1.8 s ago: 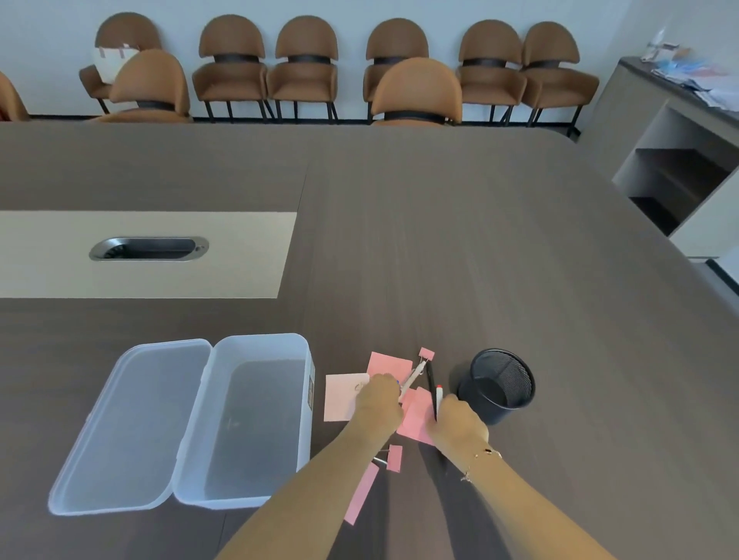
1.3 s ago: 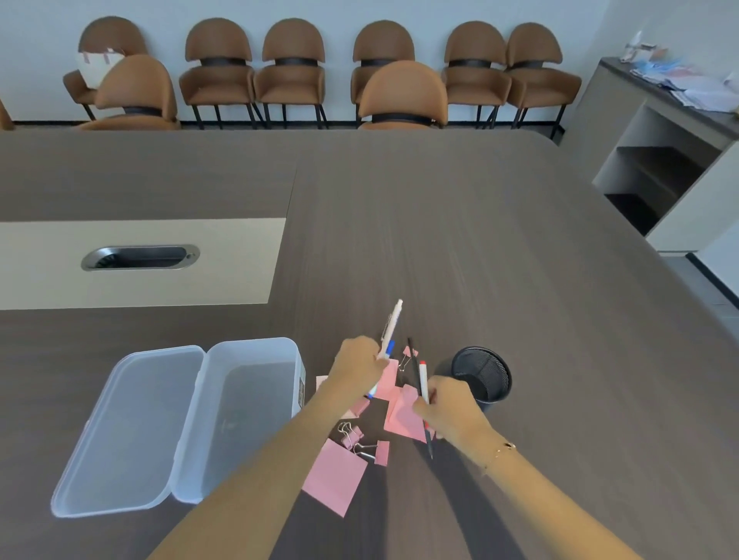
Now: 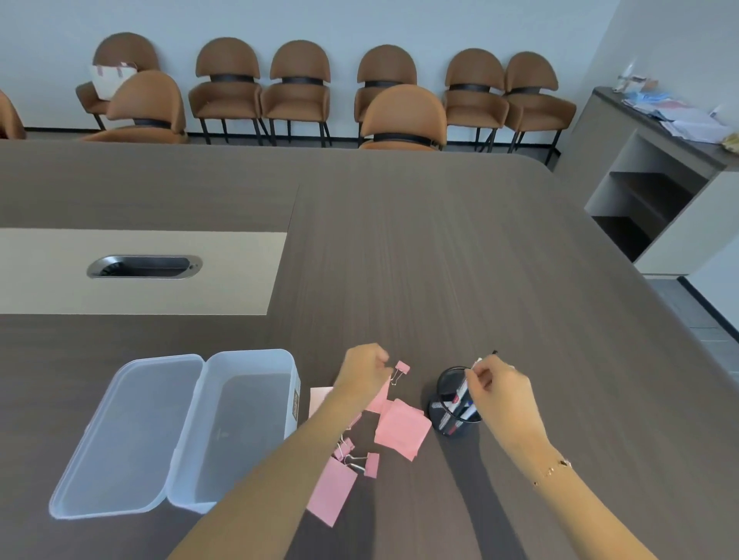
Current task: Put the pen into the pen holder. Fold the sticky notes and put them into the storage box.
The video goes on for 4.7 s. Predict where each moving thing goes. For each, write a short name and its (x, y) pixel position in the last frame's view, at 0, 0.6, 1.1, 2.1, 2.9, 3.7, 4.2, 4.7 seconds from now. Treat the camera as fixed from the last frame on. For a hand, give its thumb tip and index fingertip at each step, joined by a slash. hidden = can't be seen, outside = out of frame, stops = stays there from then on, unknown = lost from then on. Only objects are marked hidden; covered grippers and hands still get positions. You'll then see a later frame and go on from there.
pink sticky note pad: (331, 491) (336, 491) (337, 423) (333, 416) (359, 393) (371, 381) stops
bright pink sticky note pad: (402, 428) (393, 424) (397, 440) (375, 402) (380, 387) (376, 373) stops
salmon pink sticky note pad: (379, 397) (379, 397) (379, 397) (359, 374) (375, 366) stops
pale pink sticky note pad: (320, 401) (320, 401) (320, 401) (338, 389) hidden hidden hidden hidden
left hand: (389, 368)/(386, 361) (320, 467)/(315, 436) (333, 428)/(326, 410) (322, 393)/(325, 385) (358, 384)/(354, 391) (359, 374)/(349, 382) (362, 381)/(358, 372) (359, 378)/(355, 371)
right hand: (475, 374)/(476, 384) (402, 414)/(406, 394) (407, 419)/(406, 405) (376, 396)/(381, 370) (361, 404)/(367, 378) (388, 384)/(386, 370) (387, 390)/(385, 379) (392, 384)/(390, 379)

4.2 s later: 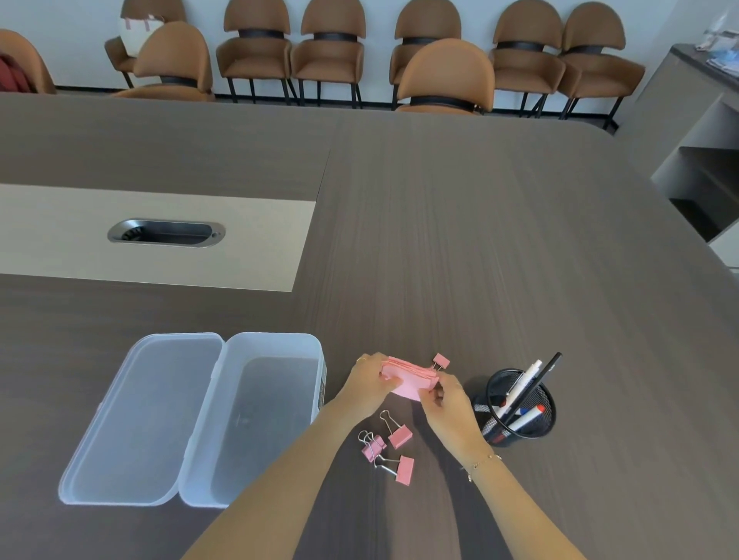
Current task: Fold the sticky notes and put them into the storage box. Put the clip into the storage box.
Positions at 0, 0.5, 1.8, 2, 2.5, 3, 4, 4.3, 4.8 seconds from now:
pink sticky note pad: (408, 381) (411, 376) (272, 375) (269, 375) (275, 379) stops
pink binder clip: (441, 361) (441, 361) (441, 361) (441, 361) (435, 377) (428, 393) hidden hidden hidden
pink binder clip: (403, 470) (403, 470) (403, 470) (403, 470) (403, 470) (403, 470) (401, 472) (410, 453) (281, 405)
pink binder clip: (400, 435) (400, 435) (400, 435) (400, 435) (400, 435) (400, 435) (394, 445) (386, 421) (244, 435)
pink binder clip: (373, 447) (373, 447) (373, 447) (373, 447) (373, 447) (378, 443) (386, 436) (373, 412) (330, 427)
left hand: (396, 375)/(391, 363) (392, 371)/(387, 361) (264, 371)/(265, 384) (258, 378)/(267, 379) (376, 384)/(390, 366) (372, 447)/(377, 430) (407, 451)/(392, 430) (391, 411)/(379, 422) (254, 423)/(236, 439)
right hand: (424, 387)/(422, 374) (430, 381)/(426, 374) (301, 378)/(292, 400) (287, 391)/(296, 369) (426, 373)/(416, 345) (444, 402)/(437, 381) (392, 481)/(399, 464) (402, 463)/(406, 460) (281, 402)/(291, 397)

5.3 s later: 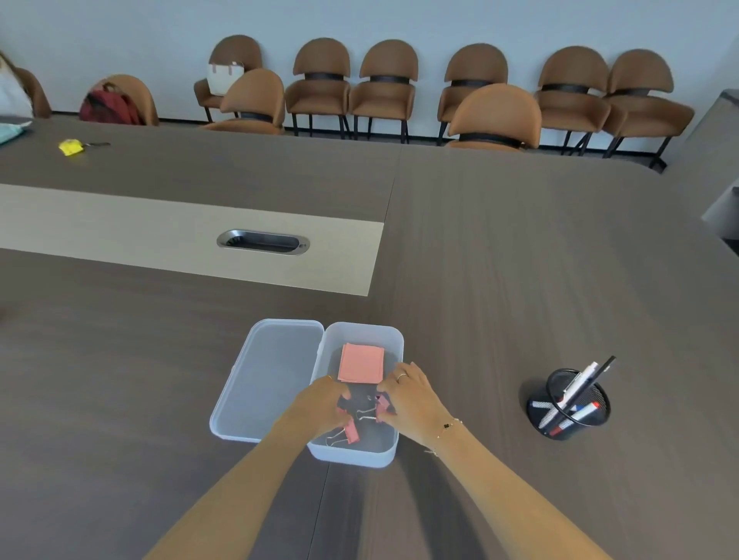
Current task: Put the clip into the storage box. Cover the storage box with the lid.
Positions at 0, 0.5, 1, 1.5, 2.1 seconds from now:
pink binder clip: (379, 407) (341, 415) (341, 415) (341, 415) hidden
translucent storage box lid: (267, 379) (267, 379) (273, 366) (337, 355) (359, 377)
left hand: (349, 415)/(348, 398) (274, 390)/(267, 363) (254, 356)/(232, 356) (371, 324)/(354, 302) (394, 392)/(375, 346)
right hand: (380, 405)/(380, 386) (391, 400)/(396, 393) (393, 400)/(391, 400) (394, 402)/(390, 403) (397, 407)/(398, 402)

